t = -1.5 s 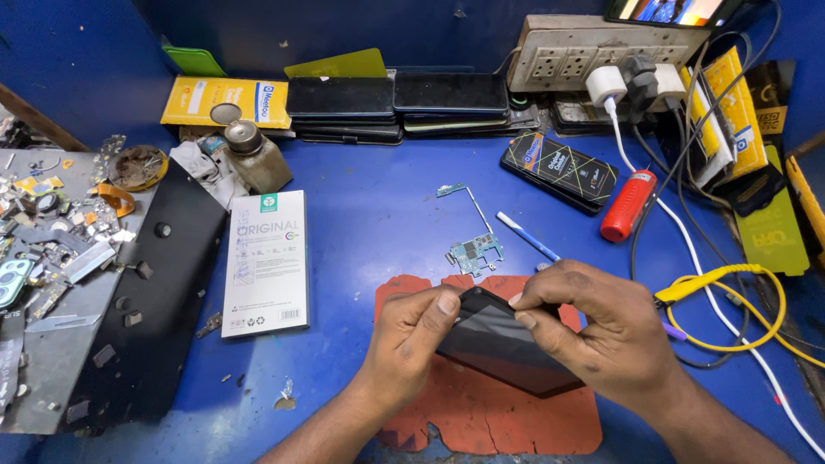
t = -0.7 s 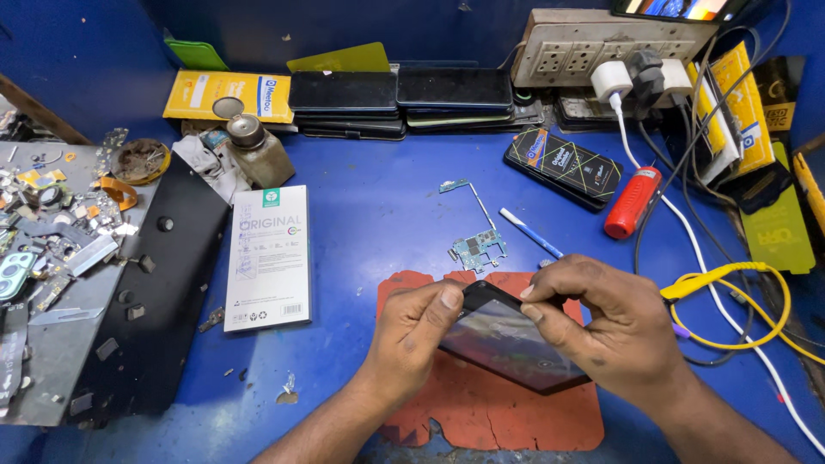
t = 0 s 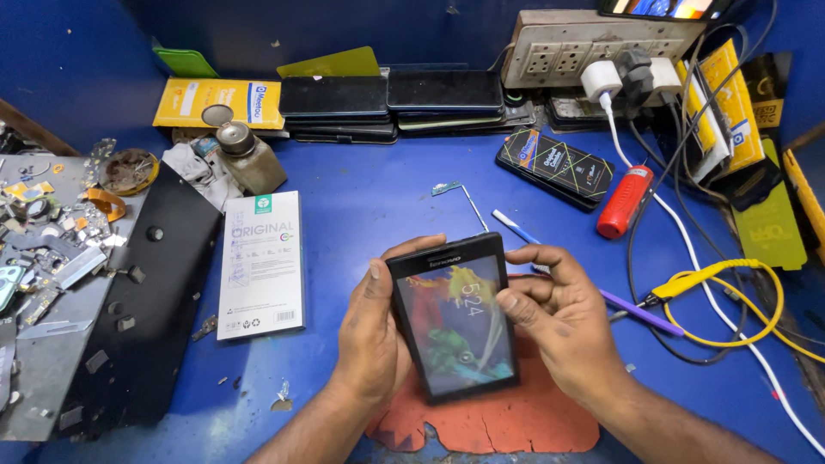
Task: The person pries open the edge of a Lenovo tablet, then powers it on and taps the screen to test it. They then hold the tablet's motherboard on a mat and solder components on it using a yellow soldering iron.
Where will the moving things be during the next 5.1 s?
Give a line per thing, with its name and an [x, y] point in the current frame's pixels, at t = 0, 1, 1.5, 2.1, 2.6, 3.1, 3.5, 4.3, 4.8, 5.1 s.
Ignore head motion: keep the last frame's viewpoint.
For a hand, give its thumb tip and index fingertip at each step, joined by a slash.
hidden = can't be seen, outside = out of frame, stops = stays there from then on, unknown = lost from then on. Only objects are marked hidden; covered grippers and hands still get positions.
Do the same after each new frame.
right hand: [506, 297]/[510, 259] [514, 294]/[514, 279] [517, 287]/[520, 271] stops

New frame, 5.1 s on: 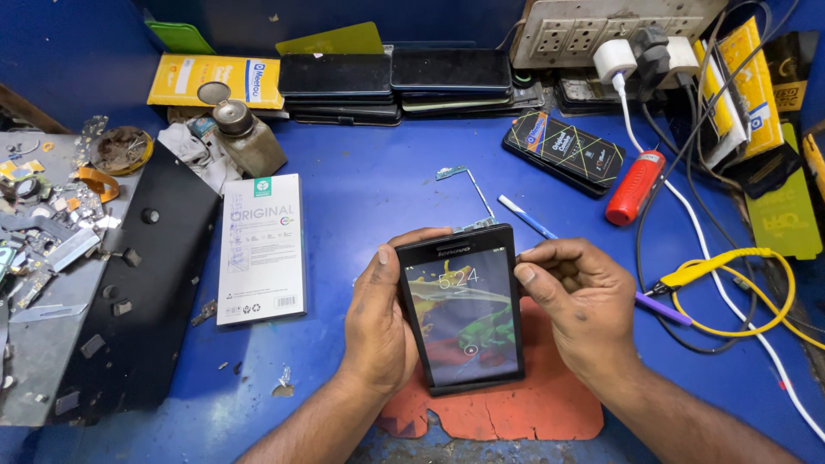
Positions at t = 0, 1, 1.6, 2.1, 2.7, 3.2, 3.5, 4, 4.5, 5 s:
black Lenovo tablet: [462, 308] [443, 296] [444, 296] [445, 297] [452, 307] stops
left hand: [379, 243]/[439, 236] [357, 235]/[412, 223] [358, 234]/[413, 222] [359, 234]/[414, 225] [363, 239]/[421, 236] [366, 241]/[427, 239] [369, 243]/[429, 240] stops
right hand: [525, 273]/[529, 256] [492, 328]/[474, 261] [492, 329]/[473, 262] [501, 327]/[479, 261] [519, 273]/[522, 257] stops

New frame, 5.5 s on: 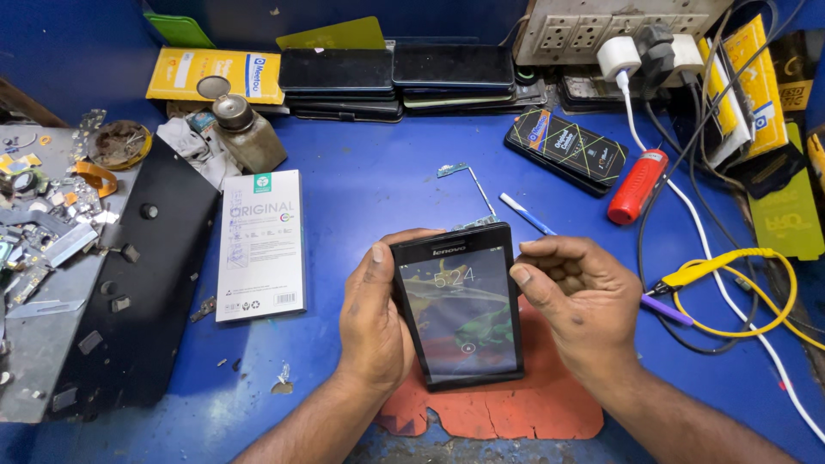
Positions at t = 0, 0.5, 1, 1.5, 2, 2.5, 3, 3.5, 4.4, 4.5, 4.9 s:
black Lenovo tablet: [458, 307] [455, 305] [454, 301] [455, 303] [456, 303] [454, 302] [434, 287] [439, 287] [441, 294] stops
left hand: [375, 241]/[432, 237] [372, 242]/[429, 236] [371, 239]/[427, 233] [372, 240]/[429, 233] [373, 240]/[430, 234] [373, 238]/[430, 234] [346, 232]/[399, 221] [349, 230]/[402, 221] [355, 234]/[410, 226] stops
right hand: [522, 273]/[529, 249] [513, 280]/[512, 249] [514, 277]/[516, 240] [514, 278]/[512, 244] [515, 276]/[514, 240] [516, 277]/[518, 234] [469, 330]/[476, 251] [503, 306]/[479, 257] [502, 307]/[504, 226] [500, 306]/[499, 230] [506, 301]/[496, 239]

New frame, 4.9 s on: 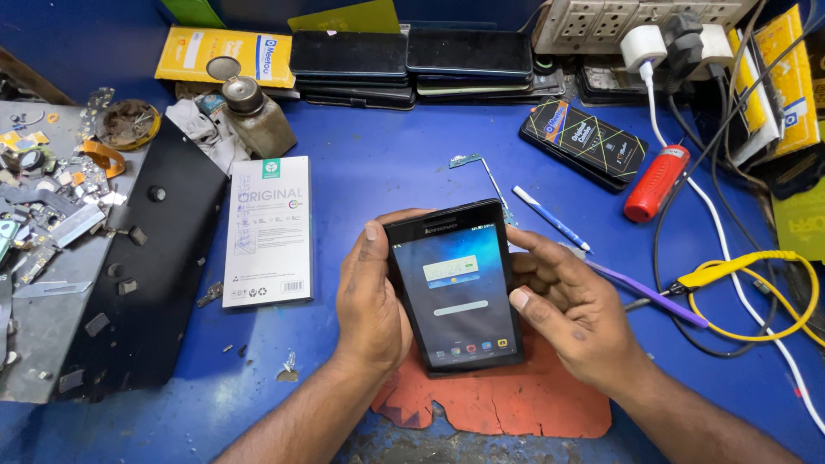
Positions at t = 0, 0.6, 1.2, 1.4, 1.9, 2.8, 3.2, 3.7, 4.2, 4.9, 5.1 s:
right hand: [518, 296]/[510, 233] [521, 295]/[514, 230] [521, 295]/[513, 232] [521, 294]/[518, 227] [479, 326]/[497, 238] [523, 284]/[520, 233] stops

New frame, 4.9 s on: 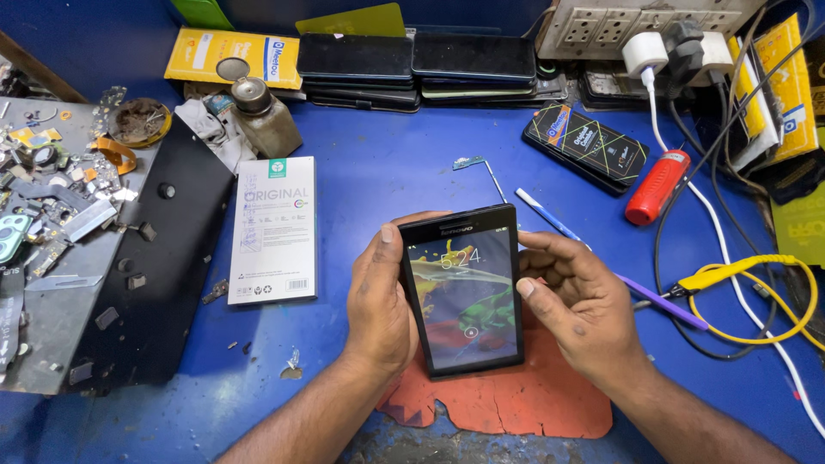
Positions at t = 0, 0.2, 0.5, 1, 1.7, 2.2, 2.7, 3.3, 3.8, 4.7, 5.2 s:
black Lenovo tablet: [462, 291] [462, 292] [463, 291] [462, 291] [460, 289] [448, 278] [450, 280] [456, 290] [456, 287] [451, 283] [444, 277]
left hand: [383, 224]/[439, 222] [384, 226]/[441, 222] [384, 224]/[441, 220] [385, 225]/[443, 223] [379, 221]/[432, 217] [367, 218]/[419, 210] [367, 217]/[413, 209] [374, 224]/[419, 218] [374, 222]/[419, 218] [370, 219]/[413, 211] [363, 216]/[408, 207]
right hand: [524, 287]/[523, 238] [524, 286]/[522, 238] [525, 285]/[524, 236] [525, 285]/[523, 236] [521, 288]/[519, 232] [491, 306]/[485, 245] [518, 293]/[506, 239] [518, 307]/[515, 237] [519, 303]/[521, 227] [518, 300]/[518, 228] [492, 344]/[463, 323]

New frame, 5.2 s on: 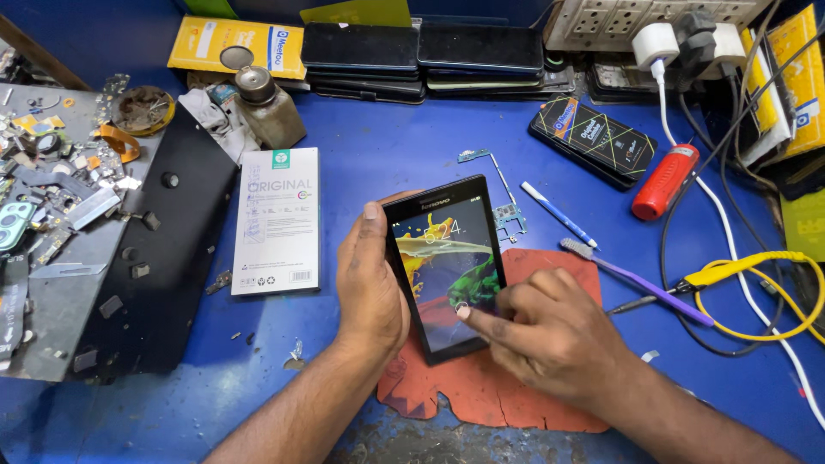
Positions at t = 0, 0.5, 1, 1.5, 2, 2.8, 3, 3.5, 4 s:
black Lenovo tablet: [449, 269] [448, 269] [449, 271] [450, 271] [451, 272] [463, 276] stops
left hand: [367, 208]/[413, 199] [367, 206]/[411, 197] [370, 206]/[414, 200] [372, 206]/[416, 198] [375, 206]/[419, 200] [389, 209]/[438, 207] [399, 219]/[451, 215] [391, 207]/[443, 206] [393, 209]/[439, 207]
right hand: [496, 337]/[467, 316] [540, 302]/[527, 281] [541, 291]/[523, 269] [515, 344]/[485, 327] [511, 317]/[480, 282] [510, 301]/[502, 253] [485, 302]/[487, 241] [514, 329]/[489, 309] [541, 274]/[546, 230]

